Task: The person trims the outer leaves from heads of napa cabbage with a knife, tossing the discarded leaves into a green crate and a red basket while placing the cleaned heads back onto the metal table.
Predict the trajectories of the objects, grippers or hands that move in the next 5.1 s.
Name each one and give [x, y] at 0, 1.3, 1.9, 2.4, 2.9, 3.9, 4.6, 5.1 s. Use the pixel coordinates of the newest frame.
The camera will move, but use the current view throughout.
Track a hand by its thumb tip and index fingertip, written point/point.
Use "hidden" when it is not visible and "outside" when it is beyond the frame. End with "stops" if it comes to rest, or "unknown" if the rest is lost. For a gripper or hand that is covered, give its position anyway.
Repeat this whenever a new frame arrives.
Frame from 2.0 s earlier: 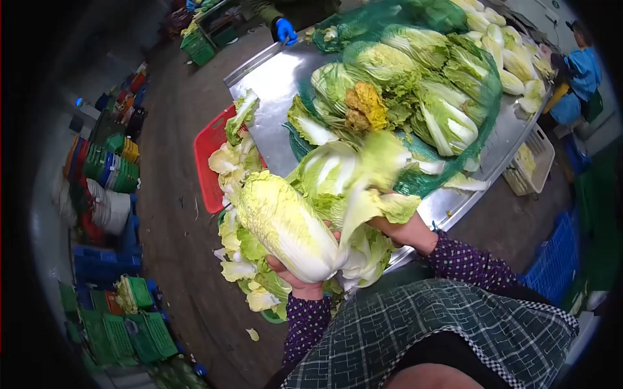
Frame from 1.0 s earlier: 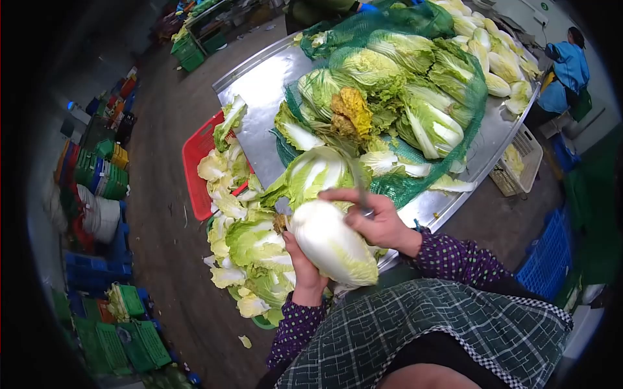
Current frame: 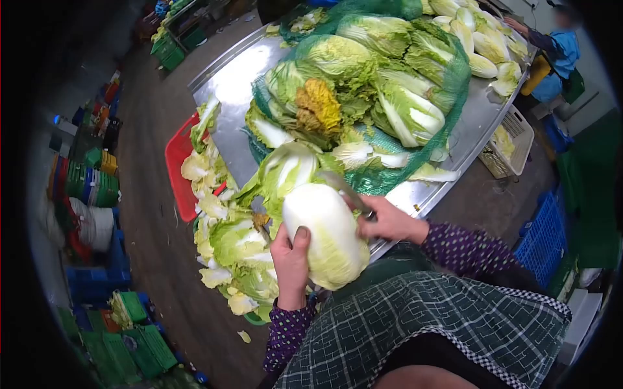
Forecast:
pale napa cabbage head: [325, 235] [455, 198] hidden hidden hidden hidden hidden hidden
napa cabbage head: [297, 93] [297, 93] [297, 93] [297, 93] [297, 93] [292, 100] [306, 183] [306, 224]
curved knife: [349, 194] [470, 161] [458, 143] [447, 128] [401, 139] [334, 77] [329, 142] [324, 197]
bunch of outer cabbage leaves: [290, 173] [304, 214] [308, 186] [235, 212] [228, 232] [228, 232] [228, 232] hidden
long green cabbage leaf: [268, 128] [268, 128] [268, 128] [268, 128] [267, 160] [270, 180] stops
green mesh sack: [362, 102] [362, 102] [362, 102] [361, 117] [358, 112] [349, 117] stops
left hand: [306, 228]/[308, 217] [259, 187]/[250, 174] [394, 199]/[377, 175] [269, 245]/[257, 233] [258, 200]/[244, 195] [294, 98]/[264, 112] [313, 214]/[277, 186] [307, 256]/[274, 230]
right hand: [349, 229]/[339, 202] [472, 195]/[453, 184] [487, 39]/[482, 38] [433, 141]/[429, 130] [392, 161]/[394, 151] [331, 89]/[335, 102] [338, 157]/[348, 142] [348, 214]/[343, 201]

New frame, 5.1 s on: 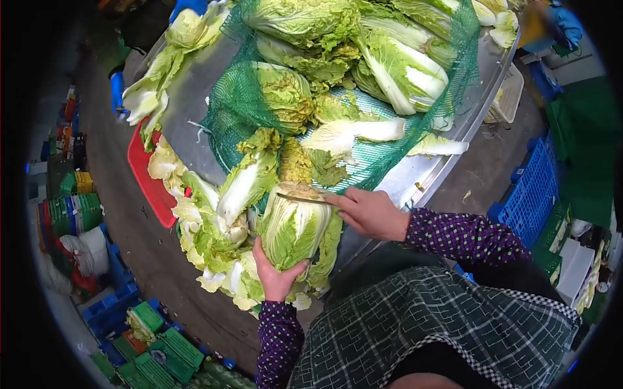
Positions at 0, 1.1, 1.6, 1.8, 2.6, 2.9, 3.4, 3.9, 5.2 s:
napa cabbage head: [295, 226] [288, 221] [290, 191] [298, 191] [306, 268] [305, 276] [308, 271] [309, 230] [304, 232]
curved knife: [311, 199] [302, 186] [318, 148] [325, 132] [300, 212] [320, 202] [316, 194] [343, 43] [320, 225]
heap of loose cabbage leaves: hidden hidden hidden hidden [279, 209] [279, 209] [279, 209] [262, 169] hidden
left hand: [304, 262]/[260, 238] [305, 260]/[257, 233] [298, 215]/[258, 204] [302, 223]/[261, 202] [283, 284]/[271, 263] [289, 280]/[274, 266] [265, 271]/[263, 262] [157, 199]/[156, 196] [311, 258]/[274, 232]
right hand: [344, 216]/[335, 200] [331, 203]/[320, 191] [313, 169]/[323, 164] [313, 150]/[324, 163] [322, 248]/[314, 230] [333, 247]/[325, 225] [331, 237]/[331, 225] [347, 98]/[344, 85] [352, 241]/[350, 233]

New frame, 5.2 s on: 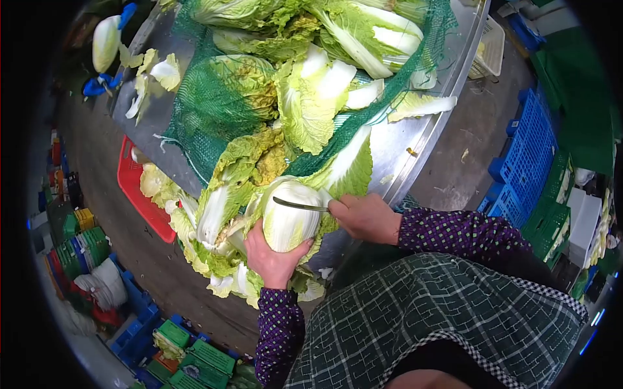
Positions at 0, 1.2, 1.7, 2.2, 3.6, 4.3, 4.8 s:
napa cabbage head: [291, 216] [285, 250] [281, 262] [314, 270] [269, 271] [264, 269] [272, 267]
curved knife: [307, 206] [281, 185] [242, 243] [263, 102] [253, 221] [261, 215] [267, 215]
left hand: [305, 242]/[262, 221] [302, 254]/[254, 245] [292, 264]/[257, 256] [313, 282]/[282, 272] [258, 285]/[252, 244] [268, 279]/[232, 257] [262, 276]/[242, 248]
right hand: [342, 217]/[338, 209] [293, 214]/[295, 191] [265, 249]/[277, 230] [271, 122]/[287, 130] [292, 272]/[286, 240] [298, 265]/[294, 238] [310, 249]/[308, 236]

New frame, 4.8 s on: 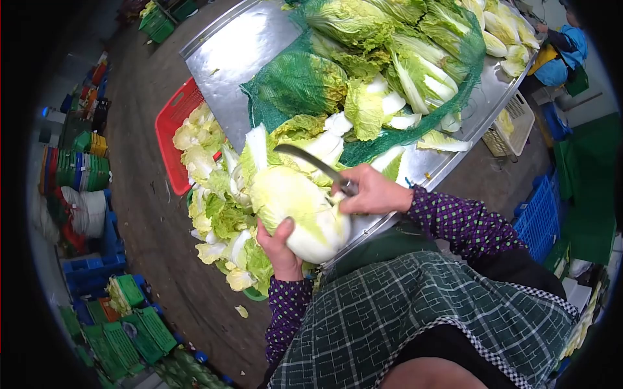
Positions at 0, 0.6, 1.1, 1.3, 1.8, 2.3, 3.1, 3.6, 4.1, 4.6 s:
napa cabbage head: [300, 214] [320, 233] [322, 235] [320, 225] [305, 228] [305, 218] [293, 212] [303, 214] [298, 214] [279, 214]
curved knife: [318, 165] [333, 184] [327, 137] [316, 162] [348, 155] [308, 172] [307, 174] [315, 154] [292, 145] [341, 124]
left hand: [287, 219]/[273, 197] [283, 229]/[318, 203] [287, 239]/[334, 205] [284, 220]/[315, 204] [282, 250]/[295, 213] [309, 244]/[290, 205] [287, 229]/[284, 206] [306, 229]/[293, 195] [318, 233]/[284, 205] [284, 235]/[274, 204]
right hand: [342, 206]/[342, 197] [324, 213]/[307, 182] [323, 152]/[323, 133] [326, 199]/[329, 183] [355, 172]/[359, 162] [337, 217]/[321, 188] [317, 217]/[317, 196] [311, 192]/[309, 142] [308, 187]/[307, 164] [346, 150]/[350, 150]

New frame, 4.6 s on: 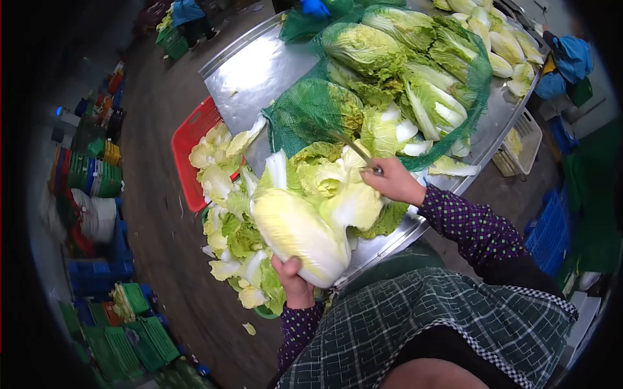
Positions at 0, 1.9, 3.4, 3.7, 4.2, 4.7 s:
napa cabbage head: [300, 236] [302, 213] [326, 219] [337, 218] [375, 193] [409, 201]
curved knife: [358, 153] [336, 188] [360, 166] [365, 175] [384, 157] [441, 135]
left hand: [304, 256]/[294, 227] [257, 233]/[282, 200] [287, 229]/[309, 209] [306, 235]/[330, 205] [381, 215]/[347, 185] [382, 193]/[399, 185]
right hand: [362, 177]/[366, 178] [329, 218]/[325, 196] [354, 214]/[354, 195] [372, 222]/[363, 204] [404, 199]/[396, 184] [460, 169]/[440, 158]

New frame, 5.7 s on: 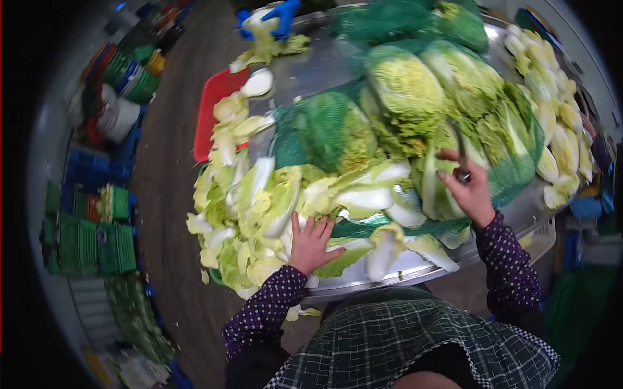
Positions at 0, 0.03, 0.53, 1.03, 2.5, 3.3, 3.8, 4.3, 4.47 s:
curved knife: [459, 156] [445, 163] hidden hidden hidden hidden hidden hidden hidden
heap of loose cabbage leaves: [292, 209] [285, 208] [239, 216] [222, 234] [224, 240] [231, 211] [248, 195] [245, 191] [252, 195]
left hand: [343, 250]/[331, 222] [338, 250]/[325, 222] [259, 234]/[245, 222] [247, 255]/[239, 246] [217, 251]/[210, 251] [243, 219]/[241, 207] [258, 195]/[256, 184] [239, 193]/[226, 183] [240, 183]/[229, 182]
right hand: [443, 175]/[446, 157] [430, 184]/[433, 165] [339, 235]/[346, 197] [219, 221]/[221, 203] [244, 241]/[250, 237] [250, 204]/[242, 203] [268, 181]/[271, 174] [261, 191]/[267, 185] [268, 196]/[275, 186]

